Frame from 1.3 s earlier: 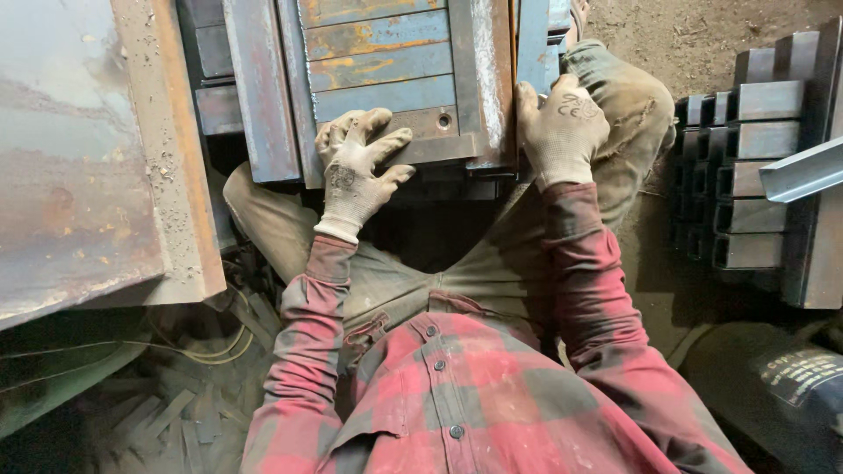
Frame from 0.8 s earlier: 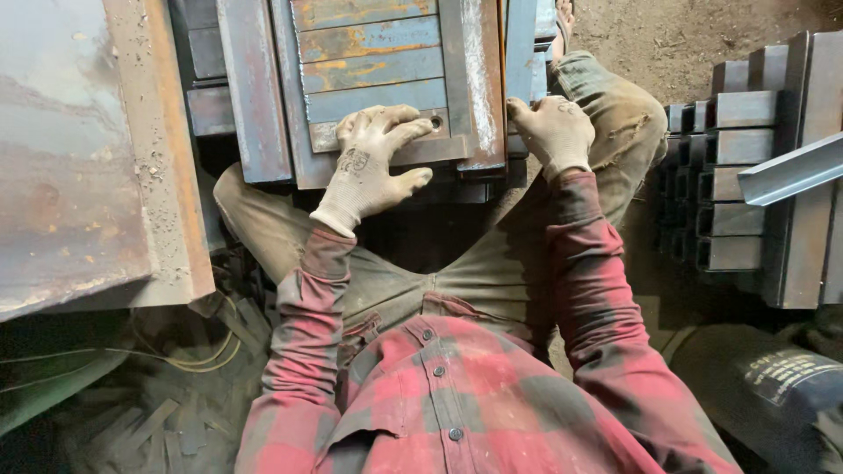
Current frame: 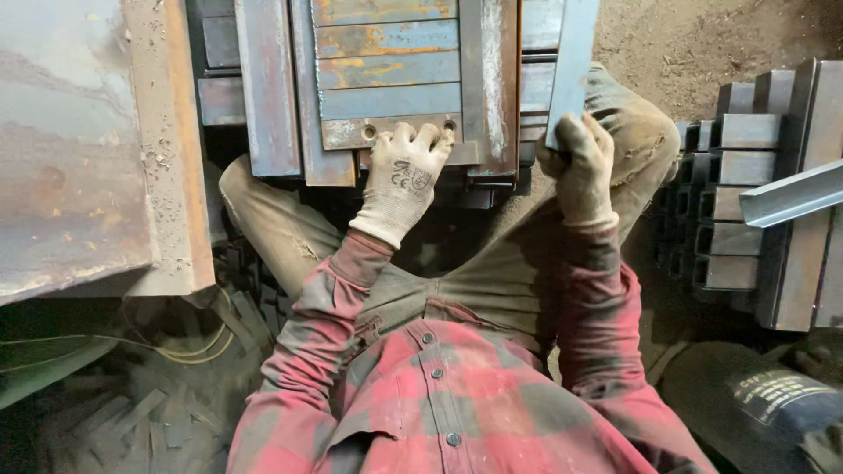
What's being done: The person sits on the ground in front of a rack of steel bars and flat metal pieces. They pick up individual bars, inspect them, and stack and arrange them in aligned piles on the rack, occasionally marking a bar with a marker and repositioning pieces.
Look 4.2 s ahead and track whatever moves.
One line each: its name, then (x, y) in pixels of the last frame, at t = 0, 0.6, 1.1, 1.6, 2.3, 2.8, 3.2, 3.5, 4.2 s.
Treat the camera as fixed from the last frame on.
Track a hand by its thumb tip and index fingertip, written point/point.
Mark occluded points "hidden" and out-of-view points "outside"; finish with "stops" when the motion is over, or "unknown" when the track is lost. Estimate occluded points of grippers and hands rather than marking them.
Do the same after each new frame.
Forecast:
steel try square: (470, 79) (472, 87) (473, 85) (473, 85) (428, 89) (437, 95) stops
long blue flat steel bar: (572, 66) (510, 76) (505, 77) (505, 87) (528, 78) (534, 84) (538, 92) (534, 95) (511, 66)
left hand: (423, 165)/(447, 132) (424, 165)/(450, 131) (427, 166)/(450, 134) (430, 169)/(450, 134) (399, 171)/(397, 143) (400, 173)/(404, 142) (398, 172)/(400, 141) (394, 171)/(399, 135) (391, 173)/(406, 149)
right hand: (567, 118)/(561, 139) (522, 130)/(514, 143) (518, 125)/(516, 146) (519, 147)/(507, 155) (534, 101)/(532, 120) (541, 110)/(553, 115) (540, 100)/(558, 97) (536, 102)/(561, 96) (553, 127)/(539, 142)

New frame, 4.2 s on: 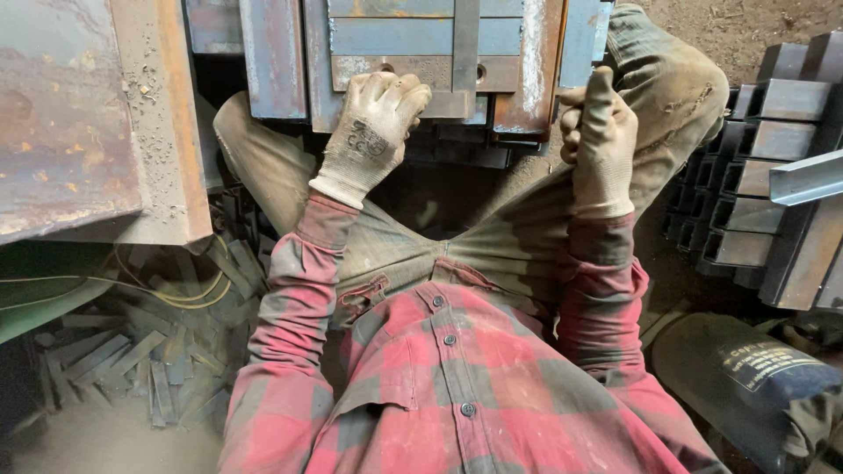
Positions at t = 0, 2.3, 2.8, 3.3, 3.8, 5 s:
steel try square: (465, 37) hidden (473, 33) (470, 17) outside (372, 33)
white chalk marker: hidden (482, 81) (486, 97) (490, 113) (475, 124) (469, 78)
right hand: (592, 78)/(574, 95) (490, 54)/(492, 62) unknown

